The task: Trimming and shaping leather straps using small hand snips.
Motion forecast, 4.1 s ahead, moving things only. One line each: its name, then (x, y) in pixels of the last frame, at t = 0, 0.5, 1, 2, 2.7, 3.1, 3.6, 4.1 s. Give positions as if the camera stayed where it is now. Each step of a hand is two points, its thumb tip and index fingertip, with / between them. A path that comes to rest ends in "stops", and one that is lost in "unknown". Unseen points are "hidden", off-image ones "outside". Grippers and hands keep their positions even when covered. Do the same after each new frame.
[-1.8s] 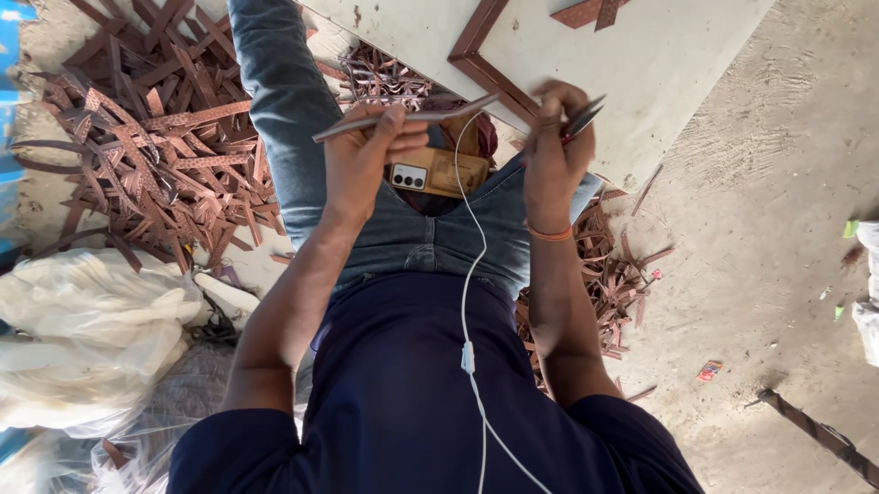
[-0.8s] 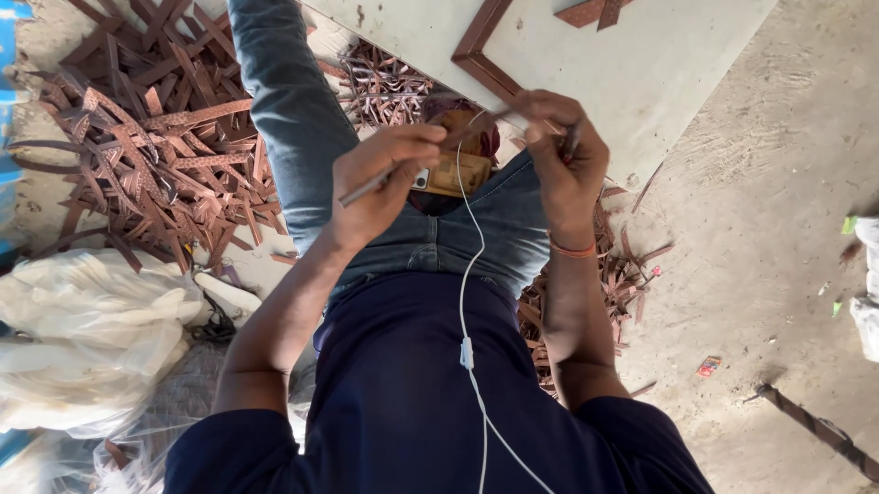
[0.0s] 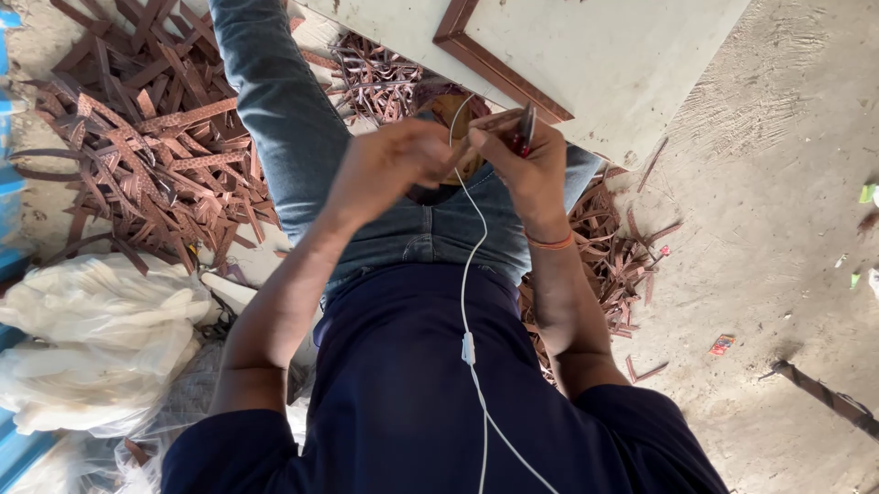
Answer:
small red-handled snips: (525, 130) (520, 165) (491, 154) (576, 160) (495, 155) (470, 155) (512, 154) (542, 146)
thin brown leather strip: (474, 134) (468, 126) (474, 130) (465, 127) (466, 126) (398, 144) (426, 125) (448, 148)
left hand: (429, 144)/(443, 128) (444, 145)/(452, 135) (446, 150)/(454, 141) (441, 147)/(448, 139) (439, 147)/(444, 145) (399, 133)/(406, 132) (410, 131)/(424, 133) (431, 156)/(446, 153)
right hand: (484, 132)/(479, 129) (506, 159)/(524, 125) (475, 162)/(496, 140) (531, 166)/(532, 151) (459, 161)/(455, 146) (440, 168)/(441, 136) (470, 157)/(466, 163) (510, 145)/(502, 149)

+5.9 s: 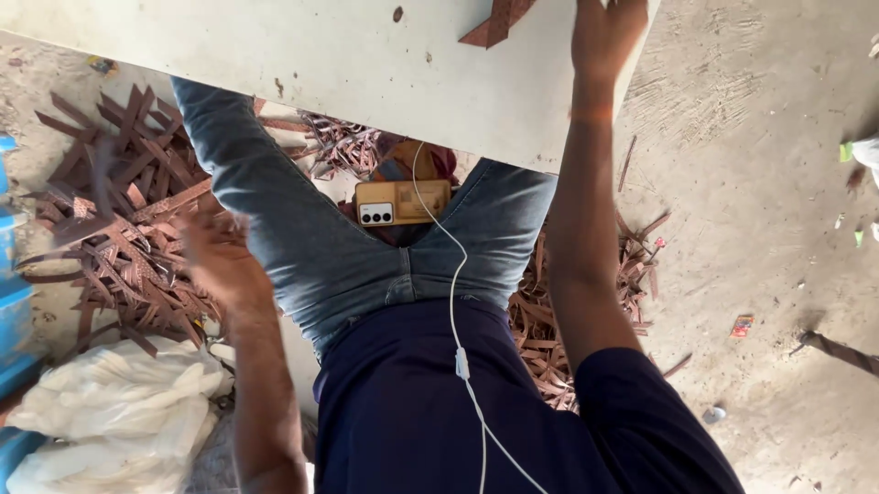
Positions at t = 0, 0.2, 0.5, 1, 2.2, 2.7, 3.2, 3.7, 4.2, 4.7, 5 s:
small red-handled snips: hidden hidden hidden (448, 113) (446, 93) (438, 102) (418, 93) (419, 93) (416, 90) (417, 84) (416, 83)
V-shaped brown leather strap: (481, 32) (481, 32) outside (382, 77) (389, 79) stops
left hand: (187, 217)/(195, 202) (278, 188)/(288, 173) (320, 175)/(335, 166) (366, 128)/(367, 116) (391, 80)/(387, 78) (387, 77)/(385, 77) (393, 76)/(386, 79) (397, 78)/(389, 82) (373, 68)/(381, 66) (388, 82)/(386, 82) (389, 87)/(389, 85)

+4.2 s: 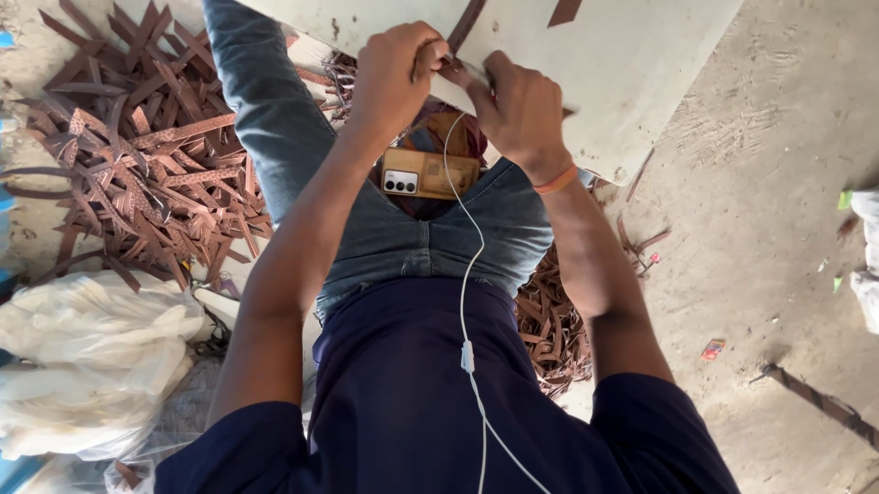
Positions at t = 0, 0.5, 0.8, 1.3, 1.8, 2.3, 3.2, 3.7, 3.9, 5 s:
small red-handled snips: (474, 74) (476, 68) (476, 67) (474, 71) (493, 97) (509, 62) (477, 60) (476, 63) (470, 62) (476, 44)
thin brown leather strip: hidden hidden hidden (410, 55) hidden hidden (398, 36) (383, 46) (385, 48) (426, 48)
left hand: (433, 42)/(441, 42) (447, 60)/(443, 60) (445, 65)/(445, 64) (450, 97)/(456, 77) (448, 45)/(448, 47) (428, 45)/(437, 50) (447, 56)/(446, 48) (432, 45)/(430, 43) (439, 50)/(435, 47) (417, 41)/(425, 48)
right hand: (468, 75)/(493, 84) (477, 68)/(497, 80) (466, 69)/(499, 83) (470, 75)/(494, 84) (474, 97)/(495, 84) (486, 62)/(514, 61) (470, 60)/(494, 72) (469, 65)/(493, 75) (462, 64)/(490, 74) (468, 46)/(495, 61)

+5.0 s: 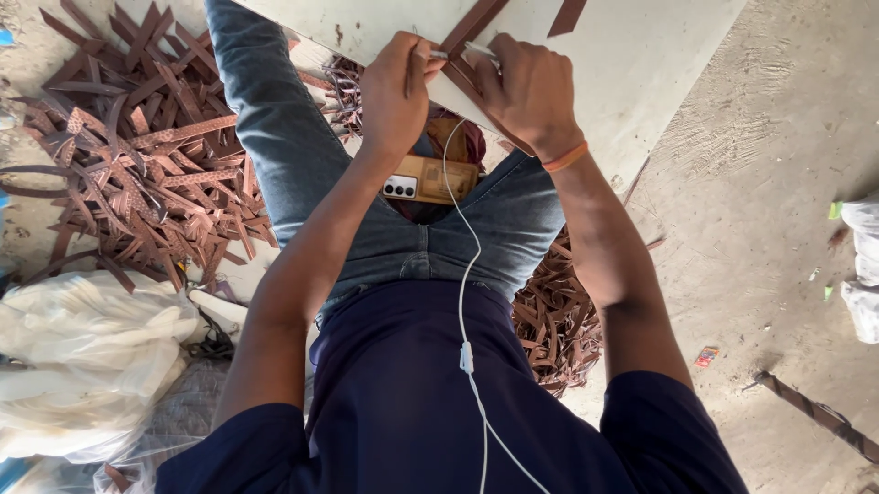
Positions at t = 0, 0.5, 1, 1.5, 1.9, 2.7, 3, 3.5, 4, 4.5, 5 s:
small red-handled snips: (481, 52) (467, 62) (470, 63) (455, 54) (460, 60) (459, 63) (451, 58) (463, 80) (302, 188) (420, 164) (523, 144)
V-shaped brown leather strap: (567, 16) (567, 16) (567, 16) (567, 16) (567, 16) (567, 16) (567, 16) (567, 16) (567, 16) (571, 0) (488, 73)
thin brown leather strip: (431, 55) (438, 55) (436, 59) (428, 48) (429, 60) (417, 49) (420, 57) (377, 50) hidden hidden hidden
left hand: (423, 48)/(431, 55) (429, 39)/(434, 55) (431, 58)/(428, 54) (409, 40)/(421, 51) (424, 57)/(425, 57) (404, 35)/(407, 51) (415, 52)/(411, 56) (369, 53)/(376, 51) (364, 118)/(375, 120) (398, 143)/(402, 145) (422, 136)/(435, 132)
right hand: (473, 54)/(499, 69) (459, 62)/(482, 54) (459, 65)/(488, 57) (456, 54)/(480, 56) (447, 57)/(474, 50) (447, 65)/(475, 59) (438, 58)/(467, 52) (442, 91)/(473, 77) (311, 203)/(288, 141) outside (516, 118)/(521, 104)

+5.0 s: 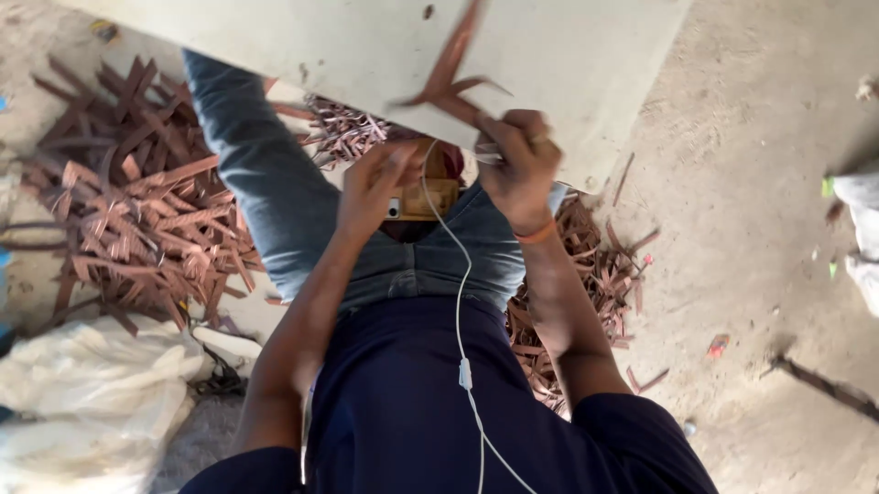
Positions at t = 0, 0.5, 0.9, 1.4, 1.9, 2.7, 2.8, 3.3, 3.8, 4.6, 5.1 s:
small red-handled snips: (490, 154) (466, 141) (480, 143) (465, 129) (506, 134) (466, 110) (479, 106) (456, 107) (439, 97) (436, 95) (448, 101)
V-shaped brown leather strap: (442, 91) (420, 110) (423, 122) (424, 82) (433, 84) (431, 81) (431, 86) stops
left hand: (399, 156)/(412, 150) (389, 126)/(365, 104) (395, 141)/(388, 141) (348, 120)/(356, 101) (441, 100)/(425, 73) (430, 97)/(426, 81) (426, 86)/(426, 81) (419, 81)/(415, 81) (420, 85)/(414, 84) (420, 92)/(416, 92) (417, 93)/(410, 91)
right hand: (482, 130)/(483, 116) (471, 139)/(460, 119) (483, 141)/(468, 119) (467, 116)/(462, 101) (486, 132)/(495, 116) (439, 109)/(438, 108) (446, 112)/(463, 78) (446, 108)/(458, 92) (444, 96)/(452, 94) (434, 93)/(446, 90) (442, 103)/(453, 95)

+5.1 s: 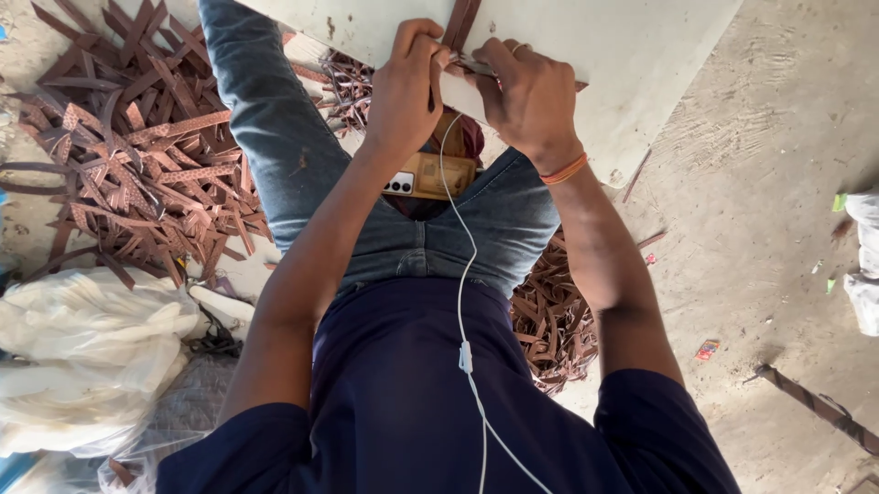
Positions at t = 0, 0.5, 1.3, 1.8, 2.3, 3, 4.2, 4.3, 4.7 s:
left hand: (444, 54)/(436, 51) (429, 50)/(434, 43) (432, 55)/(436, 44) (436, 66)/(439, 57) (434, 67)/(434, 58) (430, 72)/(433, 55) (416, 49)/(423, 54) (414, 46)/(419, 61) (419, 68)/(427, 55)
right hand: (471, 67)/(485, 60) (475, 68)/(485, 59) (468, 59)/(483, 53) (479, 68)/(485, 57) (456, 68)/(479, 65) (463, 71)/(480, 50) (454, 69)/(474, 63) (460, 65)/(475, 59) (451, 70)/(477, 59)

